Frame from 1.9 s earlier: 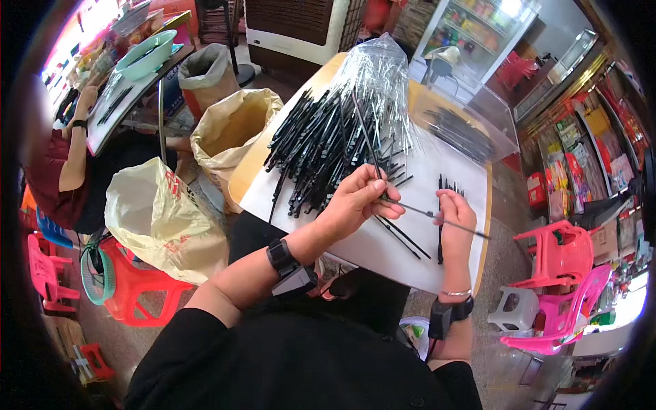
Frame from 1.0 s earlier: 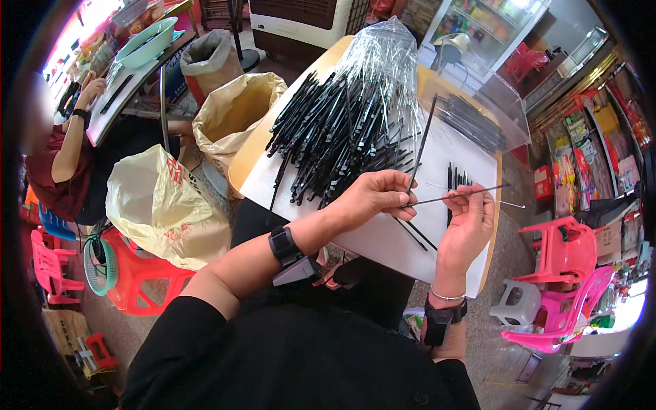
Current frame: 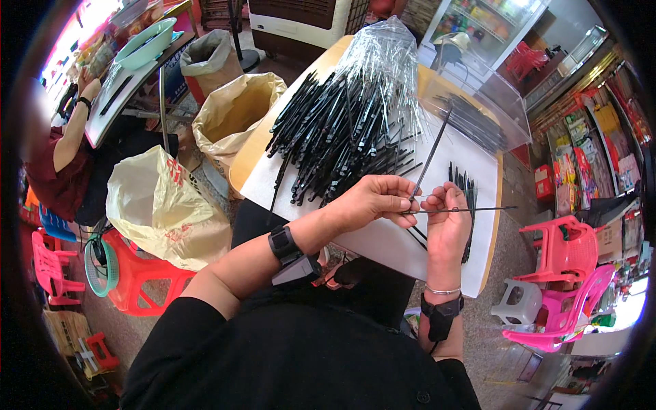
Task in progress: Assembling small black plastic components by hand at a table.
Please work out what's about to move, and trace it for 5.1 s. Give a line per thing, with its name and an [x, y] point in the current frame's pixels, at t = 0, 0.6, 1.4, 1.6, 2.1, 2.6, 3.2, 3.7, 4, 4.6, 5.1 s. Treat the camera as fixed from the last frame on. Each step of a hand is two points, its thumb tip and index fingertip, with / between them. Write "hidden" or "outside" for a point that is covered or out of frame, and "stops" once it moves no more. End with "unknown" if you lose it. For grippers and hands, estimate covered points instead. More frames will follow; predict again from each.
black hinged umbrella rib: [414, 203] [416, 208] [399, 214] [398, 213] [399, 210] [401, 212] [400, 211] [406, 206] [413, 211] [406, 200] [417, 203]
thin silver wire: [451, 202] [450, 207] [436, 206] [438, 198] [437, 196] [433, 192] [441, 194] [446, 196] [449, 196] [447, 185] [453, 184]
left hand: [407, 200]/[417, 192] [407, 208]/[419, 195] [409, 204]/[406, 201] [409, 201]/[410, 202] [410, 207]/[409, 208] [412, 206]/[414, 206] [412, 203]/[414, 202] [415, 210]/[420, 202] [421, 216]/[423, 210] [420, 206]/[417, 209] [423, 209]/[417, 208]
right hand: [456, 189]/[448, 184] [456, 191]/[449, 185] [433, 204]/[430, 199] [431, 199]/[431, 195] [434, 198]/[432, 190] [430, 196]/[425, 193] [436, 194]/[434, 185] [435, 198]/[431, 193] [441, 203]/[438, 201] [437, 193]/[432, 191] [438, 200]/[437, 188]

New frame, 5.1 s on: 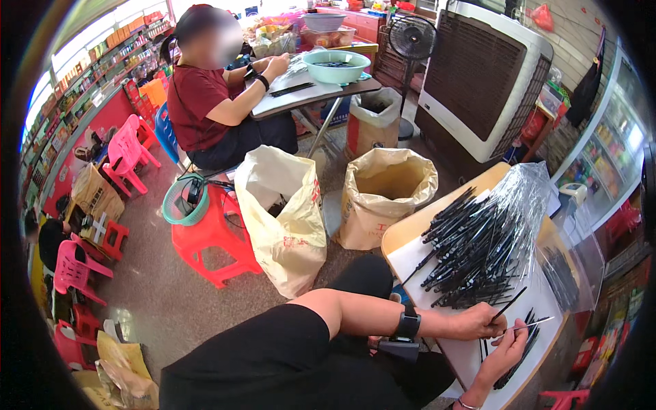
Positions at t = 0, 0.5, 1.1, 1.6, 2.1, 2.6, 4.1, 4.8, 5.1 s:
black hinged umbrella rib: [497, 328] [515, 333] [530, 367] hidden hidden hidden hidden hidden hidden
black hinged umbrella rib: [484, 350] [484, 350] [484, 350] [482, 347] [521, 333] [498, 328] [512, 285] [510, 292] [507, 305]
thin silver wire: hidden hidden hidden hidden hidden hidden [529, 308] [543, 309] [533, 325]
left hand: [500, 334]/[495, 332] [496, 345]/[494, 343] [477, 340]/[487, 332] [475, 332]/[485, 331] [488, 307]/[498, 298] [488, 321]/[488, 321] [488, 309]/[489, 305] [485, 313]/[487, 309] [486, 319]/[490, 315]
right hand: [512, 332]/[516, 323] [518, 334]/[527, 324] [525, 371]/[531, 369] [521, 356]/[524, 352] [521, 364]/[521, 356] [527, 358]/[530, 344] [526, 329]/[525, 332] [547, 321]/[546, 313] [540, 324]/[537, 320]

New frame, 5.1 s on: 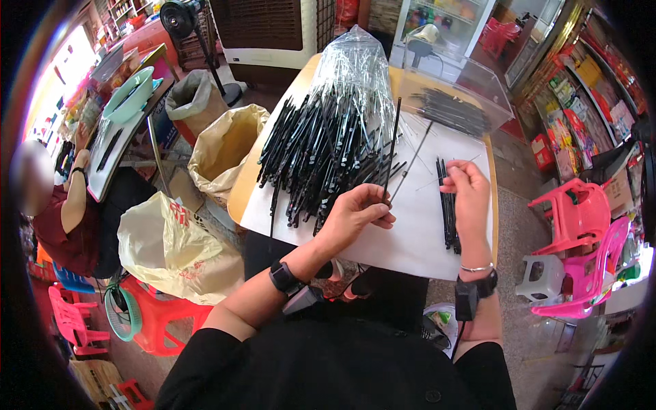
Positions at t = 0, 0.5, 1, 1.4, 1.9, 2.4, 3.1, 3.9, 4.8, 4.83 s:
black hinged umbrella rib: [393, 179] [397, 199] [399, 205] [398, 208] [399, 209] [400, 211] [398, 218] [399, 217] [401, 222] [401, 222]
thin silver wire: [447, 174] [421, 162] [420, 162] [419, 161] [420, 161] [423, 165] [424, 172] [426, 174] hidden hidden
left hand: [384, 205]/[387, 199] [388, 212]/[394, 203] [390, 216]/[397, 204] [389, 215]/[394, 202] [391, 214]/[396, 200] [392, 216]/[394, 208] [390, 223]/[399, 212] [392, 220]/[396, 210] [393, 226]/[400, 215] [394, 226]/[400, 215]
right hand: [454, 168]/[448, 166] [434, 178]/[428, 173] [428, 181]/[422, 177] [423, 182]/[420, 180] [425, 182]/[421, 180] [423, 183]/[419, 181] [418, 186]/[412, 185] stops

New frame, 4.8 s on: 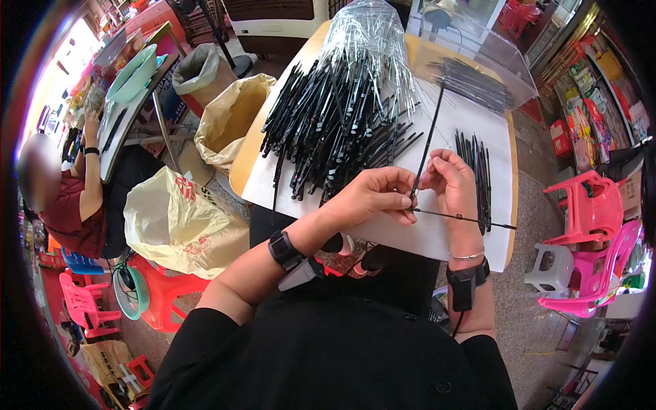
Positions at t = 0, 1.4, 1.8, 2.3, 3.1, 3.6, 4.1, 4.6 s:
black hinged umbrella rib: [416, 199] [407, 177] [404, 177] [408, 175] [414, 179] [411, 179] [413, 169] [415, 172]
thin silver wire: hidden [455, 147] [449, 149] [443, 145] [449, 161] [443, 149] stops
left hand: [408, 202]/[416, 191] [410, 185]/[407, 188] [407, 188]/[401, 191] [410, 182]/[413, 178] [411, 185]/[417, 184] [413, 182]/[417, 182] [408, 178]/[410, 180] [412, 179]/[417, 180]
right hand: [438, 158]/[432, 155] [425, 173]/[423, 170] [435, 163]/[430, 160] [425, 165]/[422, 167] [428, 173]/[426, 177] [428, 167]/[423, 170] stops

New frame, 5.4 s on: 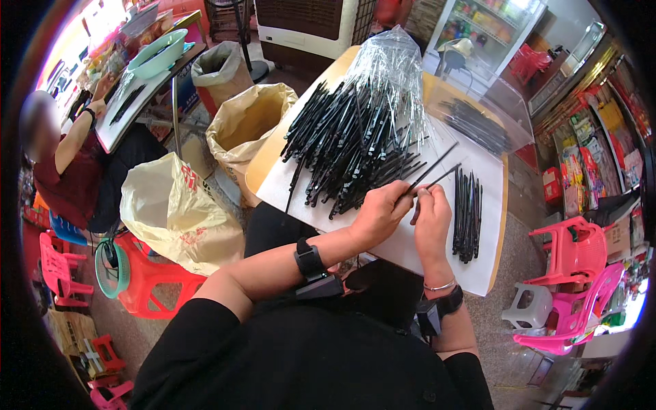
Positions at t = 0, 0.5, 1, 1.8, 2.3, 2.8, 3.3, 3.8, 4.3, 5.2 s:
black hinged umbrella rib: [415, 189] [421, 191] [471, 193] hidden hidden hidden hidden hidden hidden hidden
black hinged umbrella rib: hidden hidden hidden [402, 176] [417, 195] [423, 176] [423, 165] [415, 168] [412, 169] [418, 185]
left hand: [411, 196]/[410, 192] [413, 198]/[415, 200] [417, 217]/[421, 213] [390, 202]/[393, 198] [410, 208]/[410, 211] [406, 210]/[412, 207] [407, 200]/[409, 194] [404, 198]/[406, 188] [402, 198]/[406, 187] [408, 209]/[417, 196]
right hand: [424, 189]/[418, 194] [441, 190]/[430, 190] [463, 201]/[466, 193] [397, 184]/[406, 177] [409, 222]/[410, 214] [416, 188]/[415, 191] [443, 172]/[445, 172] [442, 198]/[441, 192] [446, 202]/[453, 182] [443, 198]/[445, 195]

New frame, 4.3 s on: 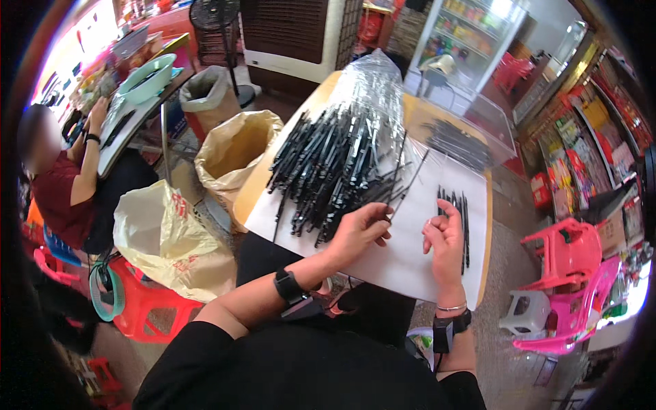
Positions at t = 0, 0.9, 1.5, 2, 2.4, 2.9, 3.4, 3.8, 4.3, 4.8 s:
black hinged umbrella rib: [397, 195] [402, 211] [401, 207] [394, 205] [399, 210] [398, 211] [406, 213] [399, 218] [401, 221] [401, 225]
thin silver wire: [443, 210] [449, 212] [440, 201] [432, 192] [426, 185] [425, 206] [428, 213] [421, 216] [424, 213] [426, 216]
left hand: [387, 224]/[391, 213] [393, 234]/[402, 221] [390, 233]/[398, 220] [385, 229]/[392, 214] [385, 234]/[394, 223] [385, 229]/[390, 223] [392, 226]/[398, 218] stops
right hand: [431, 226]/[437, 206] [427, 222]/[429, 219] [431, 250]/[429, 241] [437, 236]/[432, 234] [426, 209]/[421, 206] [412, 214]/[410, 210] [419, 213]/[420, 208] [413, 217]/[414, 213] stops

